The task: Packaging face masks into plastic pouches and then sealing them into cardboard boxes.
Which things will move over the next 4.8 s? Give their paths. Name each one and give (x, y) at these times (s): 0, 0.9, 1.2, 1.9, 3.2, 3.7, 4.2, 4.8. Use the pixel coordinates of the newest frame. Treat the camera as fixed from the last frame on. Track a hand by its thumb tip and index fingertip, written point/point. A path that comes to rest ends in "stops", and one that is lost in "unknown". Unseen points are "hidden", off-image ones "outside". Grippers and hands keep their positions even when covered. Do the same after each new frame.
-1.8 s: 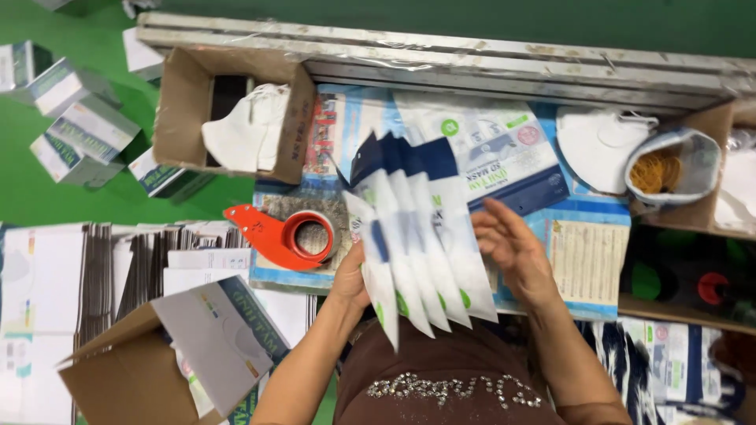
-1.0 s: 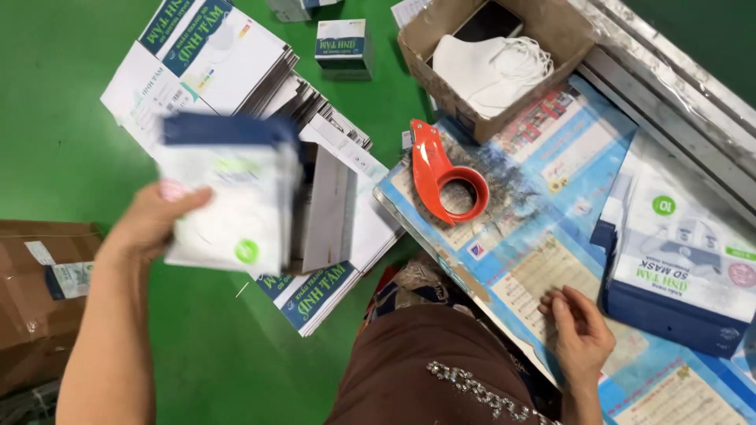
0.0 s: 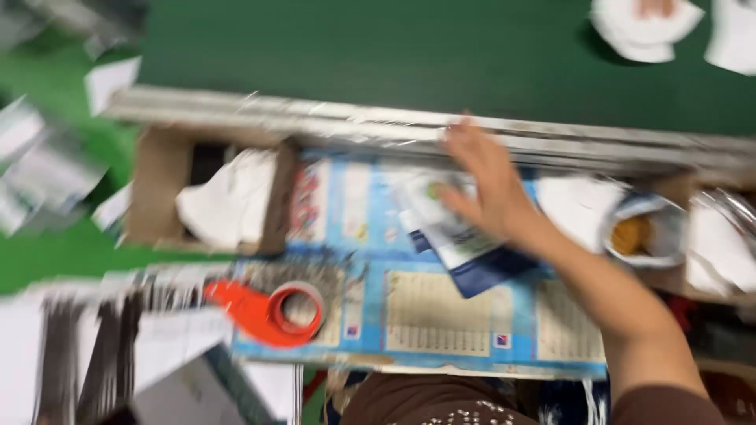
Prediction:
white and blue cardboard mask box: (189, 396) outside outside (229, 416) (216, 419) (234, 398) (232, 417) outside
red tape dispenser: (272, 312) (272, 312) (272, 312) (248, 294) outside outside outside outside
left hand: outside/(52, 396) outside outside outside outside outside outside outside
right hand: (435, 197)/(439, 146) (208, 381)/(218, 386) outside (284, 319)/(276, 288) outside/(222, 423) outside (298, 424)/(285, 381) (279, 424)/(255, 385)

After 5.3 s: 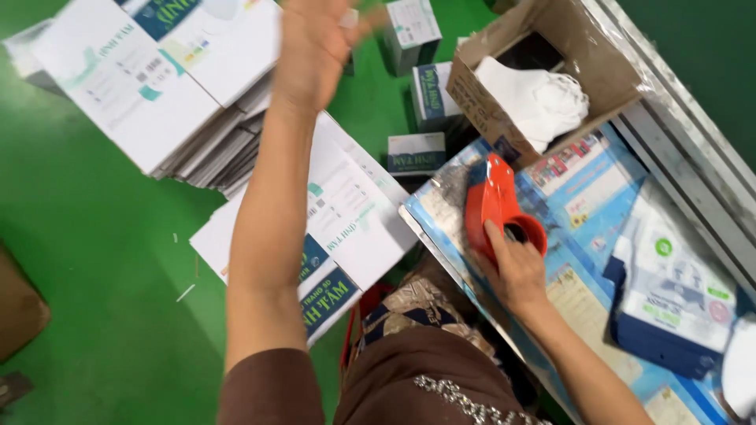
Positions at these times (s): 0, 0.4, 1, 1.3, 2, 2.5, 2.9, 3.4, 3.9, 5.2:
red tape dispenser: (500, 213) (583, 251) (583, 251) (583, 251) (583, 251) (583, 251) (583, 251) (549, 228) (370, 232) (371, 239)
white and blue cardboard mask box: (317, 224) (319, 228) (324, 219) (444, 241) (421, 212) (416, 201) (418, 224) (365, 240) (367, 247) (347, 232)
left hand: (315, 23)/outside (288, 209)/(256, 191) (285, 247)/(291, 233) (449, 273)/(448, 251) (430, 213)/(421, 170) (386, 212)/(331, 169) (409, 221)/(372, 152) (348, 214)/(318, 180) (327, 219)/(305, 181) (292, 188)/(276, 181)
right hand: (477, 256)/(491, 223) (408, 314)/(411, 280) (418, 265)/(418, 235) (464, 179)/(499, 113) (451, 253)/(437, 215) (470, 220)/(491, 178) (476, 240)/(460, 221) (528, 261)/(553, 236) (436, 253)/(429, 222) (396, 249)/(397, 213)

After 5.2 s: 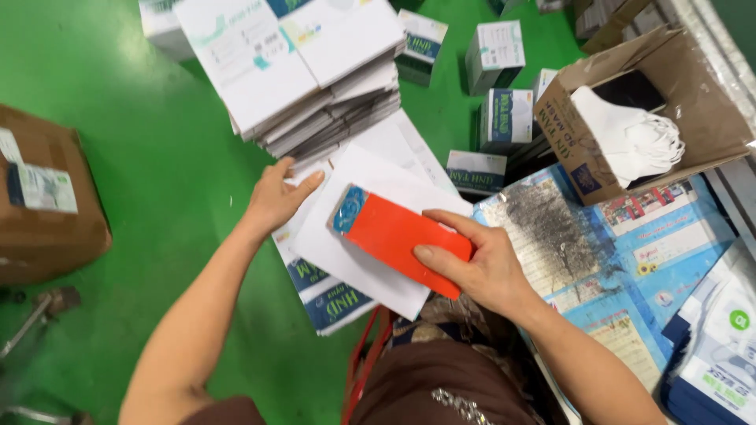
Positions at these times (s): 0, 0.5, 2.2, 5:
red tape dispenser: (402, 240) (513, 305) (516, 201) (516, 201)
white and blue cardboard mask box: (372, 230) (370, 221) (480, 187) hidden
left hand: (323, 181)/(307, 171) (329, 183)/(321, 198) (564, 335)/(573, 329) (610, 292)/(623, 278)
right hand: (422, 253)/(426, 219) (526, 318)/(527, 289) (604, 323)/(649, 302) unknown

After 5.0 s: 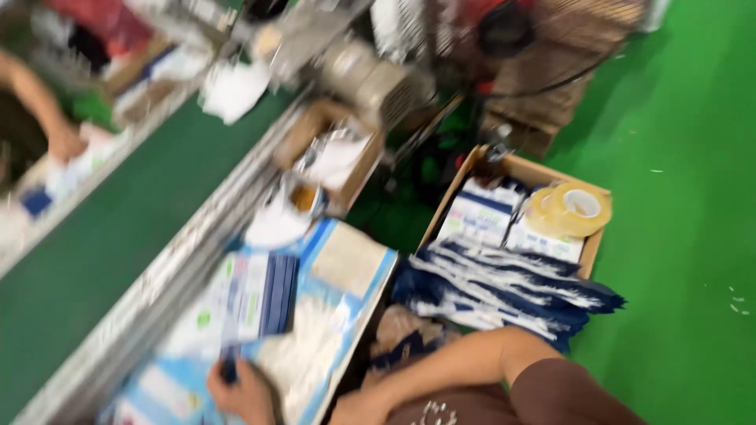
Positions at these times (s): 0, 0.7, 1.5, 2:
left hand: (240, 357)/(224, 358) (236, 354)/(223, 353) (231, 346)/(219, 343) (221, 376)/(210, 377)

